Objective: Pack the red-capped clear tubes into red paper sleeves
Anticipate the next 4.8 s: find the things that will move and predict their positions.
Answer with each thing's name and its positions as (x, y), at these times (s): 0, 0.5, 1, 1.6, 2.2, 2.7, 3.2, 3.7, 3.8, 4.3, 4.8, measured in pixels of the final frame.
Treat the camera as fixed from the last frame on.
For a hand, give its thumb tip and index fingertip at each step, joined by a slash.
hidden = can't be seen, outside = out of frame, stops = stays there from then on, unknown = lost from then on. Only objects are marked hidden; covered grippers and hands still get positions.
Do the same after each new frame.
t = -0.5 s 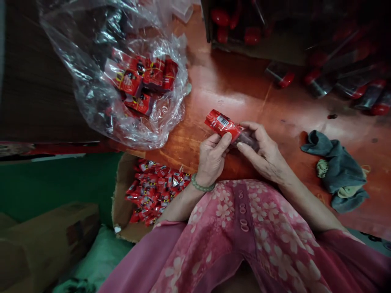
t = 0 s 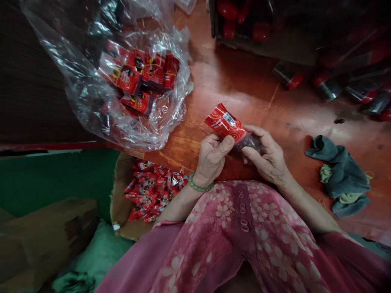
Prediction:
red-capped clear tube: (247, 142) (244, 137) (241, 139) (236, 134) (236, 136) (236, 135) hidden hidden hidden hidden hidden
red paper sleeve: (225, 124) (224, 118) (224, 121) (224, 114) (227, 129) (234, 134) hidden hidden hidden hidden hidden
gray-blue cloth: (341, 173) (341, 173) (341, 173) (341, 173) (341, 173) (341, 173) (341, 173) (325, 164) (334, 171) (348, 187) (346, 180)
red-capped clear tube: hidden hidden hidden hidden hidden hidden outside outside outside outside (386, 123)
left hand: (234, 134)/(236, 139) (241, 131)/(241, 138) (243, 131)/(241, 131) (232, 124)/(236, 134) (237, 131)/(252, 129) (248, 141)/(262, 137) unknown
right hand: (241, 150)/(239, 128) (237, 148)/(235, 125) (233, 149)/(240, 117) (237, 145)/(237, 119) (243, 147)/(244, 136) (245, 150)/(252, 143) (261, 170)/(261, 154) (337, 162)/(327, 155) (335, 159)/(325, 161) (347, 158)/(338, 155) unknown

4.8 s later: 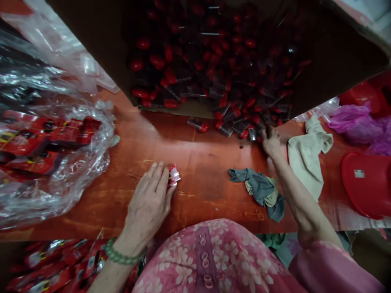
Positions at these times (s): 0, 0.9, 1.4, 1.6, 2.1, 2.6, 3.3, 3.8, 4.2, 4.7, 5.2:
red-capped clear tube: (263, 145) (208, 170) (213, 172) (211, 173) (205, 169) (205, 169) (205, 169) (205, 169) (204, 171) (198, 172) (184, 165)
red paper sleeve: hidden (167, 175) (168, 176) (171, 173) (174, 175) (174, 174) (172, 174) (175, 171) (175, 177) (169, 182) (168, 178)
left hand: (174, 184)/(173, 169) (177, 183)/(178, 176) (174, 180)/(175, 180) (177, 180)/(177, 179) (175, 178)/(178, 181) (169, 177)/(173, 178) (165, 180)/(170, 170) (172, 175)/(176, 169) (180, 180)/(179, 181) (170, 183)/(171, 182) (174, 187)/(179, 184)

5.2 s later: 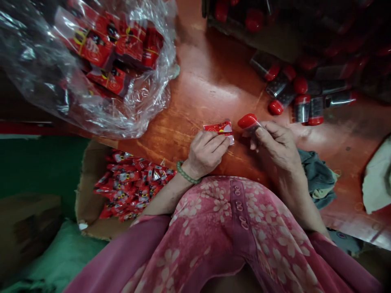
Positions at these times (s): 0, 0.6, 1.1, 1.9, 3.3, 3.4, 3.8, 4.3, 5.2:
red-capped clear tube: (250, 125) (234, 124) (243, 153) (233, 155) (221, 139) (218, 140) (212, 138) (212, 140) (216, 134)
red paper sleeve: (222, 133) (220, 144) (221, 151) (212, 156) (188, 123) (187, 122) (179, 120) (189, 119) (210, 130)
left hand: (226, 144)/(232, 142) (221, 152)/(224, 150) (222, 156)/(224, 154) (224, 161)/(226, 155) (200, 137)/(207, 139) (201, 135)/(210, 137) (197, 127)/(210, 124) (198, 131)/(220, 123) (213, 139)/(232, 139)
right hand: (255, 128)/(245, 135) (238, 126)/(232, 132) (243, 162)/(232, 151) (226, 163)/(221, 158) (217, 151)/(220, 135) (215, 151)/(219, 135) (209, 148)/(213, 137) (204, 151)/(209, 153) (205, 155)/(215, 156)

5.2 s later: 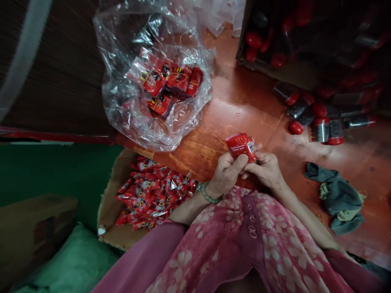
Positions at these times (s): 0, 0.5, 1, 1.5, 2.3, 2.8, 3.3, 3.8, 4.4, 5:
red-capped clear tube: (244, 150) (234, 156) hidden hidden hidden hidden hidden hidden hidden hidden
red paper sleeve: (241, 146) (233, 156) hidden hidden hidden hidden hidden hidden hidden hidden
red-capped clear tube: (302, 121) (302, 121) (302, 121) (302, 121) (300, 123) (279, 133) (280, 156) (268, 163) (268, 164) (270, 172)
red paper sleeve: hidden (249, 151) (249, 151) (249, 144) (249, 145) (254, 147) (259, 154) (260, 163) (255, 166) (254, 172)
left hand: (247, 155)/(258, 155) (238, 165)/(243, 173) (144, 197)/(129, 184) (249, 162)/(254, 149) (245, 153)/(245, 153) (245, 149)/(244, 153) (255, 159)/(249, 157) (254, 165)/(250, 163) (263, 177)/(261, 164) (264, 178)/(262, 173)
right hand: (236, 169)/(242, 170) (230, 180)/(233, 177) (249, 163)/(246, 151) (248, 158)/(244, 154) (302, 130)/(292, 117) (278, 138)/(275, 129) (282, 163)/(267, 153) (269, 169)/(255, 159) (270, 169)/(253, 163) (271, 178)/(253, 170)

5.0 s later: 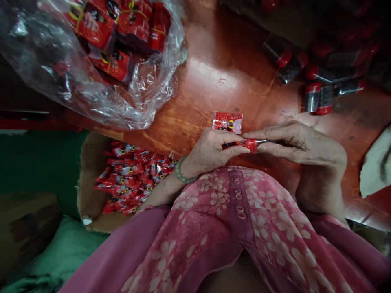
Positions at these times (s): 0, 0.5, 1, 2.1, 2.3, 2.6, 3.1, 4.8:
red-capped clear tube: (257, 144) (256, 164) hidden (257, 152) (261, 146) (244, 140) (239, 140) hidden
red paper sleeve: (239, 146) (236, 156) (236, 162) (228, 144) (229, 132) (217, 117) (213, 123) hidden
left hand: (251, 152)/(249, 147) (247, 162)/(249, 154) (247, 169)/(245, 167) (245, 154)/(241, 133) (238, 153)/(235, 135) (235, 135)/(233, 135) (236, 132)/(240, 127) unknown
right hand: (258, 151)/(239, 145) (252, 169)/(237, 151) unknown

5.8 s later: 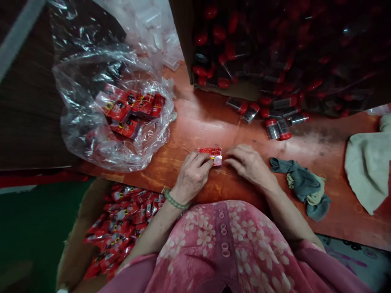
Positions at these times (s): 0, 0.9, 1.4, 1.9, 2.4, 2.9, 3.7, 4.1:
red-capped clear tube: (272, 129) (241, 152) (228, 169) (226, 171) (224, 168) (224, 166) (210, 156) (211, 153)
red paper sleeve: (211, 155) (210, 157) (217, 169) (215, 174) (213, 170) (204, 167) (189, 142) (193, 137)
left hand: (210, 164)/(214, 162) (211, 160)/(208, 163) (215, 169)/(213, 171) (223, 179)/(221, 169) (224, 171)/(223, 169) (206, 169)/(215, 156) (204, 150)/(207, 150) (206, 146)/(211, 147)
right hand: (228, 157)/(226, 156) (242, 159)/(235, 151) (231, 173)/(220, 167) (227, 175)/(216, 170) (224, 176)/(212, 169) (222, 172)/(216, 165) (212, 163)/(211, 155) (211, 161)/(214, 152)

